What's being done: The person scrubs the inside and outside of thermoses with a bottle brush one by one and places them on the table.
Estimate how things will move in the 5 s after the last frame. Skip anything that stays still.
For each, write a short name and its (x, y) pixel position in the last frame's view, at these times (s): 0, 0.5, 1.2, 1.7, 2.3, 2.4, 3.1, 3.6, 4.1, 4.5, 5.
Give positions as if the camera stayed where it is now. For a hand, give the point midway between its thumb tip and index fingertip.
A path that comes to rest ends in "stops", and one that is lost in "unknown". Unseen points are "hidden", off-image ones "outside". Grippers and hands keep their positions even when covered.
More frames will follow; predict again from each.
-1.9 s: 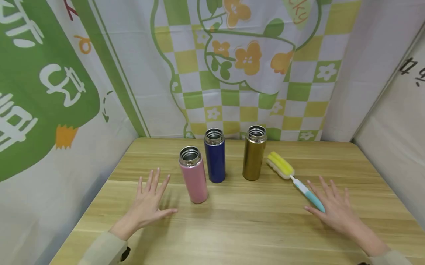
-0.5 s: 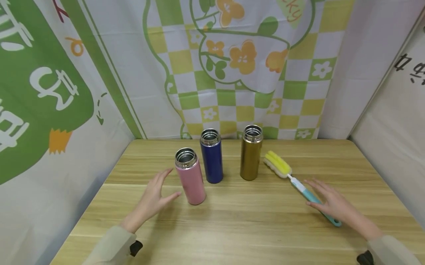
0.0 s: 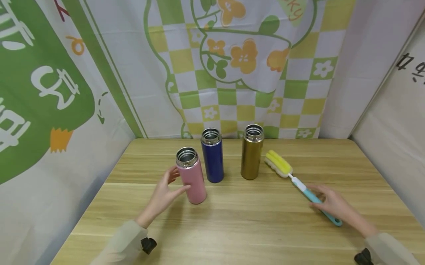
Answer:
pink thermos: (192, 177) (192, 177) (192, 177) (192, 177) (203, 178) (207, 179) (238, 190) (247, 196) (248, 197) stops
yellow sponge bottle brush with teal handle: (297, 183) (298, 183) (295, 184) (292, 174) (293, 161) (293, 158) (311, 136) (328, 117) (325, 111) (305, 112) (289, 113)
left hand: (179, 174) (182, 173) (184, 173) (184, 171) (195, 173) (199, 173) (229, 182) (238, 188) stops
right hand: (299, 193) (301, 194) (293, 192) (292, 179) (288, 158) (290, 155) (313, 126) (339, 102) (338, 89) (316, 88) (293, 89)

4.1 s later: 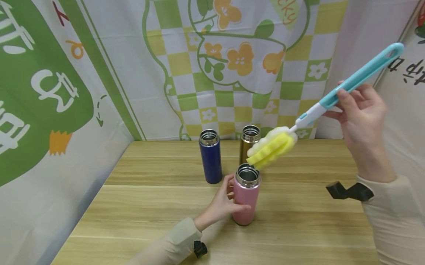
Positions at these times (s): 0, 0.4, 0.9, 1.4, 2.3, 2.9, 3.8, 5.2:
pink thermos: (246, 197) (245, 197) (244, 199) (244, 201) (244, 200) (244, 200) (245, 199) (232, 188)
yellow sponge bottle brush with teal handle: (317, 110) (299, 112) (283, 113) (260, 121) (246, 137) (245, 145) (245, 168) (262, 168)
left hand: (237, 188) (236, 190) (236, 191) (237, 191) (237, 190) (237, 190) (236, 190) (221, 191)
right hand: (330, 89) (309, 89) (287, 90) (256, 103) (237, 121) (238, 129) (236, 156) (270, 156)

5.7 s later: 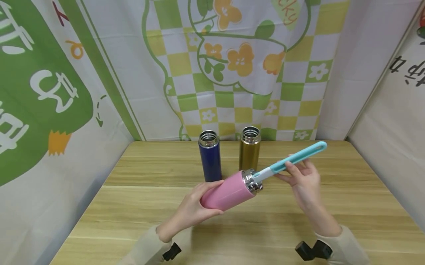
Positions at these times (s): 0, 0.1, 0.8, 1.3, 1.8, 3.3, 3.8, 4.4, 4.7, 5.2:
pink thermos: (230, 192) (229, 193) (227, 195) (226, 197) (226, 197) (228, 199) (223, 198) (221, 198) (223, 197) (227, 195)
yellow sponge bottle brush with teal handle: (267, 174) (272, 171) (283, 170) (289, 169) (278, 171) (262, 179) (271, 175) (282, 171) (284, 170) (285, 169)
left hand: (217, 196) (217, 196) (214, 199) (213, 201) (212, 201) (215, 203) (211, 202) (208, 202) (211, 201) (213, 199)
right hand: (281, 159) (285, 158) (299, 156) (304, 155) (293, 156) (278, 167) (284, 160) (297, 158) stops

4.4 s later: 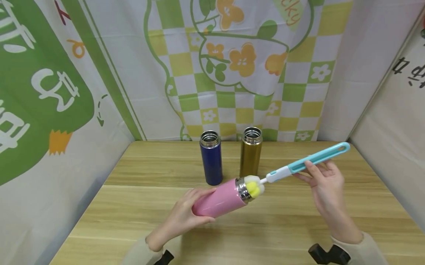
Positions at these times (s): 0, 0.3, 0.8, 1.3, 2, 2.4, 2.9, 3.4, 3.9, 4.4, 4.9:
pink thermos: (222, 199) (225, 198) (228, 196) (230, 196) (237, 195) (237, 196) (231, 198) (230, 200) (226, 201) (228, 199) (236, 198)
yellow sponge bottle brush with teal handle: (284, 172) (286, 171) (287, 171) (280, 174) (265, 181) (266, 181) (274, 178) (282, 175) (287, 173) (278, 175) (261, 183)
left hand: (210, 203) (212, 202) (214, 200) (216, 200) (222, 199) (222, 200) (218, 202) (216, 204) (214, 205) (214, 204) (222, 202)
right hand: (300, 159) (302, 158) (301, 158) (295, 160) (280, 172) (281, 168) (294, 162) (303, 158) (308, 157) (298, 159) (281, 170)

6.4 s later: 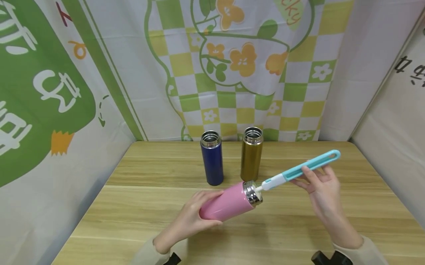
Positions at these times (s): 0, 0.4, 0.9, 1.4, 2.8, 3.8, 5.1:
pink thermos: (230, 202) (227, 203) (224, 203) (224, 197) (213, 188) (211, 186) (208, 178)
yellow sponge bottle brush with teal handle: (278, 180) (286, 177) (295, 174) (301, 168) (311, 151) (295, 142) (300, 152)
left hand: (217, 206) (214, 206) (211, 206) (210, 201) (202, 192) (206, 188) (206, 180)
right hand: (297, 164) (306, 162) (316, 160) (320, 155) (334, 140) (317, 131) (319, 137)

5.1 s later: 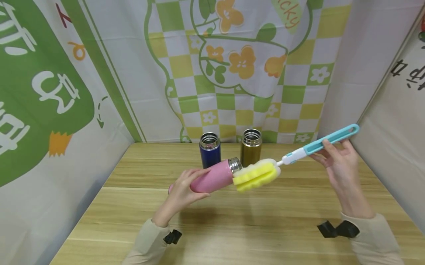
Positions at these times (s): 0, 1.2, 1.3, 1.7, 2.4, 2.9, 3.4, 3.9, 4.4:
pink thermos: (207, 180) (210, 189) (210, 189) (216, 191) (223, 195) (224, 192) (224, 189) (225, 196) (223, 198)
yellow sponge bottle brush with teal handle: (299, 154) (307, 153) (307, 153) (296, 153) (284, 137) (269, 152) (261, 174) (278, 147) (284, 138)
left hand: (204, 181) (202, 181) (202, 180) (205, 178) (212, 180) (211, 177) (211, 175) (212, 180) (212, 182)
right hand: (317, 139) (327, 141) (327, 140) (315, 136) (300, 115) (280, 126) (266, 144) (293, 124) (303, 119)

